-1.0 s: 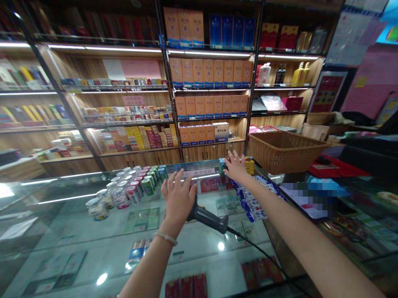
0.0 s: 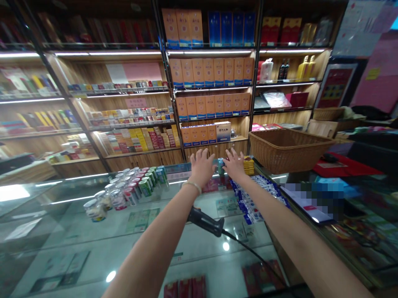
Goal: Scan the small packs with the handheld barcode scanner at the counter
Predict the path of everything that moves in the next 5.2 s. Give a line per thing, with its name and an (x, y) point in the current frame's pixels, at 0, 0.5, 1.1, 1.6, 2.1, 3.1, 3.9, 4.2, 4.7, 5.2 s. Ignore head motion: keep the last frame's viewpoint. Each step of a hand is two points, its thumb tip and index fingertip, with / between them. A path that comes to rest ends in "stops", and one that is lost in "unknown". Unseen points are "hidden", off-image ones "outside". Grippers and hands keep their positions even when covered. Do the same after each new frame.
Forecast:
small blue-green gum pack: (221, 168) (221, 168) (220, 166) (204, 167) (184, 178) (176, 193) (178, 191) (174, 195) stops
left hand: (215, 166)/(215, 156) (218, 167)/(219, 163) (218, 165)/(218, 164) (200, 165)/(200, 164) (179, 177)/(181, 173) (170, 197)/(172, 192) (169, 194)/(170, 196) (166, 192)/(168, 197) (165, 193)/(168, 194) (166, 201)/(165, 195)
right hand: (224, 167)/(222, 161) (224, 165)/(223, 163) (223, 163)/(222, 162) (206, 162)/(205, 160) (185, 173)/(185, 171) (178, 195)/(175, 191) (182, 189)/(183, 187) (179, 196)/(177, 187) (181, 196)/(177, 192) (183, 196)/(178, 190)

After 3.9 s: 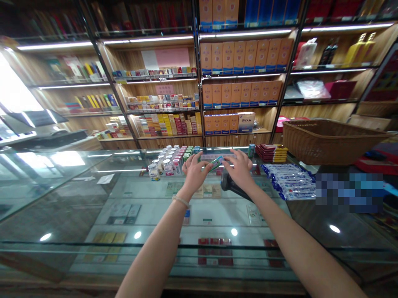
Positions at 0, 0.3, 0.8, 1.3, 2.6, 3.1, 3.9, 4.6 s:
black handheld barcode scanner: (231, 185) (231, 185) (231, 185) (231, 185) (230, 182) (232, 172) (223, 183) (228, 178)
small blue-green gum pack: (216, 163) (214, 166) (215, 166) (213, 165) (207, 163) stops
left hand: (210, 164)/(210, 166) (208, 162)/(208, 167) (208, 162)/(208, 165) (210, 169)/(208, 164) (202, 167)/(200, 163) stops
right hand: (223, 160)/(222, 160) (222, 165)/(220, 158) (224, 165)/(220, 162) (224, 166)/(220, 161) (232, 191)/(233, 182) (227, 183)/(226, 178) (221, 196)/(219, 182) (229, 187)/(230, 177)

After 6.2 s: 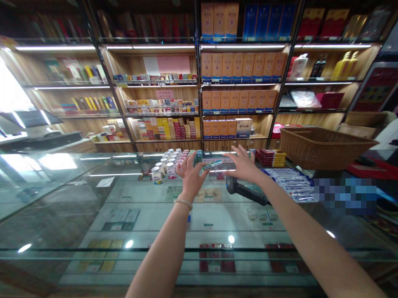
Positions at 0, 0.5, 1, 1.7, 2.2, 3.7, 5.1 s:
small blue-green gum pack: (213, 165) (211, 164) (208, 161) (200, 157) stops
left hand: (207, 170)/(206, 166) (206, 168)/(205, 165) (207, 170)/(205, 170) (196, 166)/(192, 159) (193, 152)/(194, 149) (195, 161)/(195, 159) (194, 160)/(197, 158)
right hand: (223, 172)/(223, 156) (218, 164)/(218, 159) (207, 158)/(209, 156) (199, 152)/(201, 151) (199, 152)/(200, 150) (203, 161)/(200, 158) (201, 175)/(200, 169)

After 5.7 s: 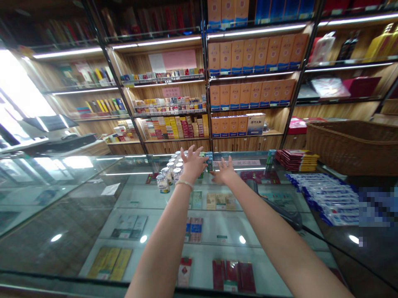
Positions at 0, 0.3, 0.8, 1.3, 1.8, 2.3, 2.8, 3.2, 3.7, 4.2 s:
left hand: (205, 165)/(208, 161) (205, 165)/(208, 161) (206, 160)/(206, 150) (211, 153)/(207, 141) (233, 147)/(229, 132) (255, 153)/(250, 139) (274, 155)/(269, 142) (276, 147)/(269, 135) (271, 150)/(268, 139) (270, 154)/(268, 144)
right hand: (211, 180)/(210, 172) (211, 180)/(210, 172) (215, 172)/(215, 160) (220, 161)/(221, 145) (246, 159)/(247, 143) (277, 161)/(276, 148) (294, 161)/(292, 151) (286, 151)/(284, 139) (278, 152)/(276, 140) (275, 156)/(272, 144)

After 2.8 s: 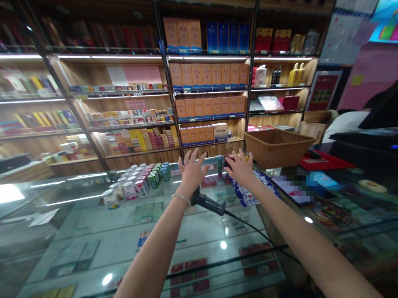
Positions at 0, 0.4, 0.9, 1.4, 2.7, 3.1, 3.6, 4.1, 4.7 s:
small blue-green gum pack: (220, 164) (220, 164) (220, 164) (220, 164) (210, 155) (198, 166) (189, 180) (191, 185) (193, 179)
left hand: (208, 164)/(205, 154) (215, 157)/(211, 147) (217, 159)/(215, 150) (218, 162)/(217, 154) (208, 152)/(209, 152) (195, 165)/(196, 162) (185, 183)/(187, 179) (186, 187)/(188, 181) (185, 184)/(186, 184)
right hand: (226, 167)/(226, 159) (224, 159)/(224, 150) (222, 160)/(221, 150) (221, 163)/(220, 154) (215, 150)/(213, 149) (203, 164)/(200, 161) (192, 181)/(191, 176) (193, 185)/(192, 181) (199, 176)/(200, 173)

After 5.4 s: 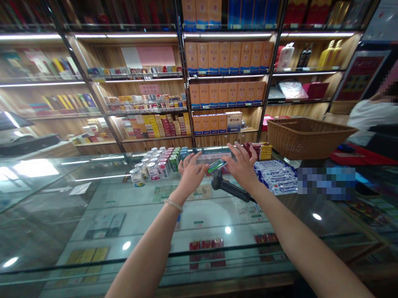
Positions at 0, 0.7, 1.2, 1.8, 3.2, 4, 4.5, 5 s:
black handheld barcode scanner: (229, 187) (229, 187) (229, 187) (222, 179) (217, 182) (221, 177) (222, 177) (221, 181)
small blue-green gum pack: (217, 166) (213, 165) (207, 162) (205, 163) stops
left hand: (206, 164)/(208, 170) (208, 170)/(207, 167) (201, 168)/(200, 164) (200, 169)/(198, 166) stops
right hand: (226, 163)/(222, 159) (222, 166)/(220, 160) (213, 186)/(221, 161) (220, 188)/(224, 180) (218, 196)/(216, 179) (223, 186)/(223, 174) (222, 187)/(226, 176) (222, 192)/(224, 181)

